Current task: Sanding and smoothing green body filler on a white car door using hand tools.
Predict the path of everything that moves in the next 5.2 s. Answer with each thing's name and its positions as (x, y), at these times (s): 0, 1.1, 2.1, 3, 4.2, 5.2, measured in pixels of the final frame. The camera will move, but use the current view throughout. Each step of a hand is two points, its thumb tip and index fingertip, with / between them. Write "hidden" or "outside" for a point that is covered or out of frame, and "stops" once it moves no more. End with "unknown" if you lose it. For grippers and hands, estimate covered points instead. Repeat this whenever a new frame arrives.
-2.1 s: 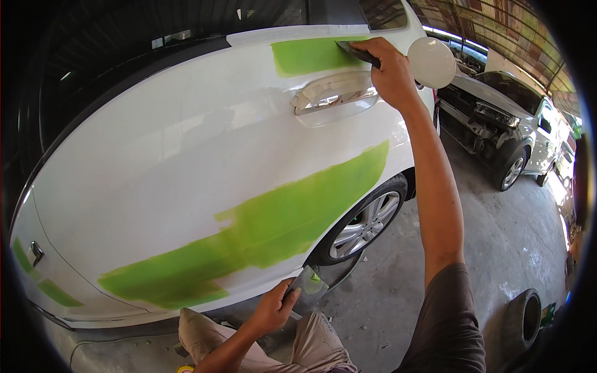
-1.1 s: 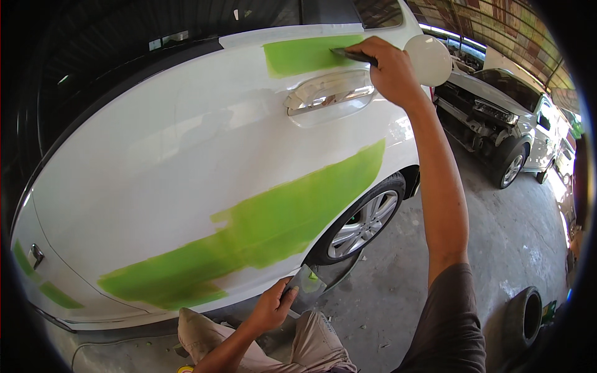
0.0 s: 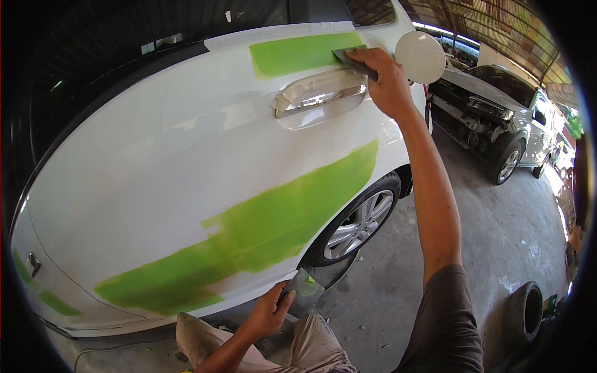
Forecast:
small metal filler spreader: (351, 59) (358, 68) (270, 306) (270, 331) (231, 370) (167, 350)
wide metal putty blade with folded grip: (304, 288) (300, 289) (255, 331) (252, 365) outside (140, 345)
left hand: (294, 296)/(293, 279) (290, 295)/(288, 278) (229, 331)/(232, 311) (239, 370)/(234, 355) outside (135, 354)/(129, 341)
right hand: (374, 76)/(349, 55) (381, 77)/(357, 62) (301, 324)/(270, 308) (268, 319)/(267, 320) (256, 369)/(235, 370) (172, 348)/(169, 347)

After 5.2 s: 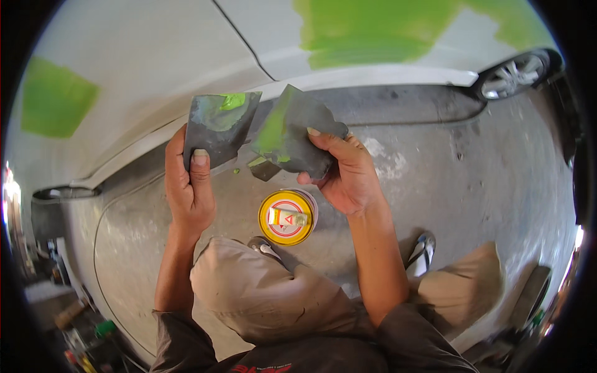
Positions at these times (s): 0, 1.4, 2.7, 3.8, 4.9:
small metal filler spreader: (294, 133) (386, 95) (393, 78) (356, 75) (334, 64)
wide metal putty blade with folded grip: (220, 128) (207, 139) (264, 148) (262, 148) (229, 136)
left hand: (197, 155)/(190, 123) (178, 150)/(180, 118) (250, 142)/(246, 125) (248, 142)/(246, 126) (209, 131)/(203, 113)
right hand: (315, 127)/(301, 126) (374, 91)/(378, 87) (379, 73)/(380, 68) (344, 73)/(349, 67) (319, 66)/(339, 62)

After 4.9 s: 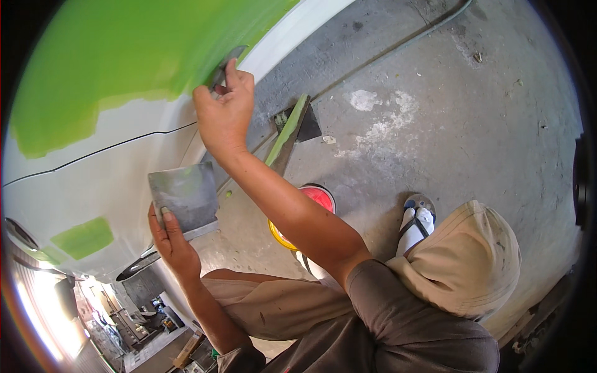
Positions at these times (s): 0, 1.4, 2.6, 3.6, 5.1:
small metal filler spreader: (226, 68) (147, 204) (287, 2) (229, 67) (270, 15)
wide metal putty blade with folded grip: (185, 200) (130, 201) (167, 189) (158, 200) (158, 199)
left hand: (162, 213)/(159, 195) (143, 222)/(126, 202) (147, 217)/(136, 200) (150, 232)/(131, 218) (156, 229)/(136, 216)
right hand: (207, 89)/(234, 59) (185, 211)/(140, 187) (274, 21)/outside (242, 101)/(245, 49) (273, 55)/(287, 4)

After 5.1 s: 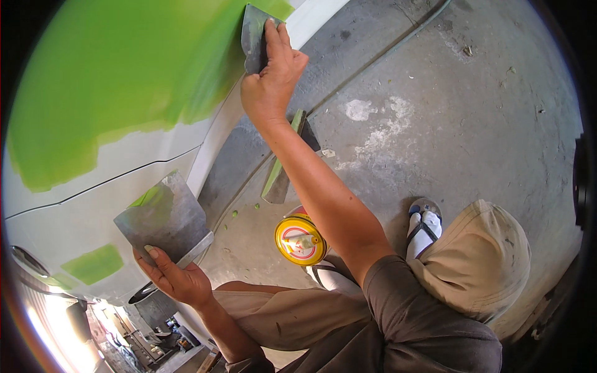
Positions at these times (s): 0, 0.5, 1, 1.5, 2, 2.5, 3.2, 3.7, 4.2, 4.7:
small metal filler spreader: (257, 37) (229, 83) (209, 121) (204, 147) (183, 164) (181, 209) (223, 176) (252, 107) (266, 77) (350, 14)
wide metal putty blade with folded grip: (165, 224) (162, 227) (158, 229) (156, 227) (193, 227) (182, 248) (173, 253) (169, 243) (170, 243) (173, 238)
left hand: (166, 253)/(146, 242) (163, 256)/(145, 245) (150, 259)/(127, 248) (157, 255)/(133, 248) (161, 249)/(156, 222) (160, 264)/(151, 235) (151, 269)/(143, 237) (147, 265)/(139, 239) (147, 265)/(140, 239) (149, 260)/(141, 236)
right hand: (264, 76)/(271, 24) (243, 120)/(241, 66) (227, 148)/(218, 101) (217, 165)/(206, 129) (193, 178)/(178, 163) (214, 204)/(176, 207) (217, 160)/(217, 161) (254, 107)/(259, 108) (267, 72)/(272, 77) (345, 9)/(348, 12)

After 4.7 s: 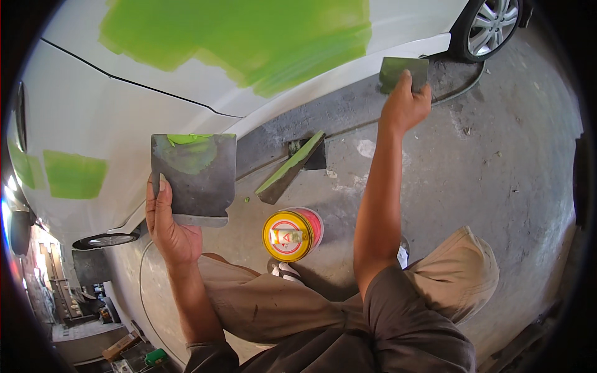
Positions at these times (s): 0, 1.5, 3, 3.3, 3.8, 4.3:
small metal filler spreader: (403, 75) (296, 99) (238, 128) (175, 191) (231, 143) (270, 127)
wide metal putty blade with folded grip: (193, 178) (228, 176) (188, 208) (177, 221) (153, 161) (226, 173)
left hand: (158, 188)/(159, 163) (196, 175)/(201, 156) (179, 219)/(174, 195) (153, 222)/(151, 198) (141, 190)/(133, 160) (199, 193)/(200, 163)
right hand: (402, 70)/(402, 73) (307, 117)/(293, 92) (289, 131)/(240, 109) (218, 206)/(174, 185) (266, 137)/(243, 127) (286, 141)/(276, 118)

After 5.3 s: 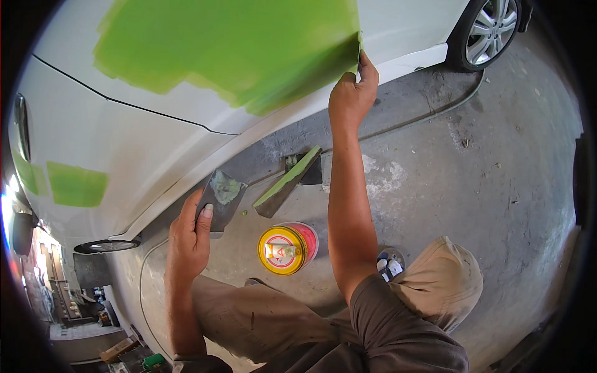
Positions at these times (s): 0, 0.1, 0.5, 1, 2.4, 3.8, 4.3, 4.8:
small metal filler spreader: (359, 56) (358, 59) (303, 83) (237, 127) (243, 124) (277, 107) (175, 186) (168, 184)
wide metal putty blade with folded grip: (221, 200) (223, 200) (217, 202) (199, 200) (195, 196) (172, 199) (172, 217) (122, 225)
left hand: (206, 208)/(205, 189) (206, 208)/(206, 189) (198, 210)/(199, 192) (177, 212)/(174, 190) (171, 206)/(169, 185) (141, 209)/(143, 185) (141, 217)/(143, 195) (109, 244)/(104, 228)
right hand: (350, 61)/(360, 52) (347, 63)/(358, 54) (293, 100)/(311, 73) (243, 143)/(250, 112) (247, 138)/(252, 110) (269, 128)/(278, 99) (204, 194)/(171, 177) (178, 166)/(163, 173)

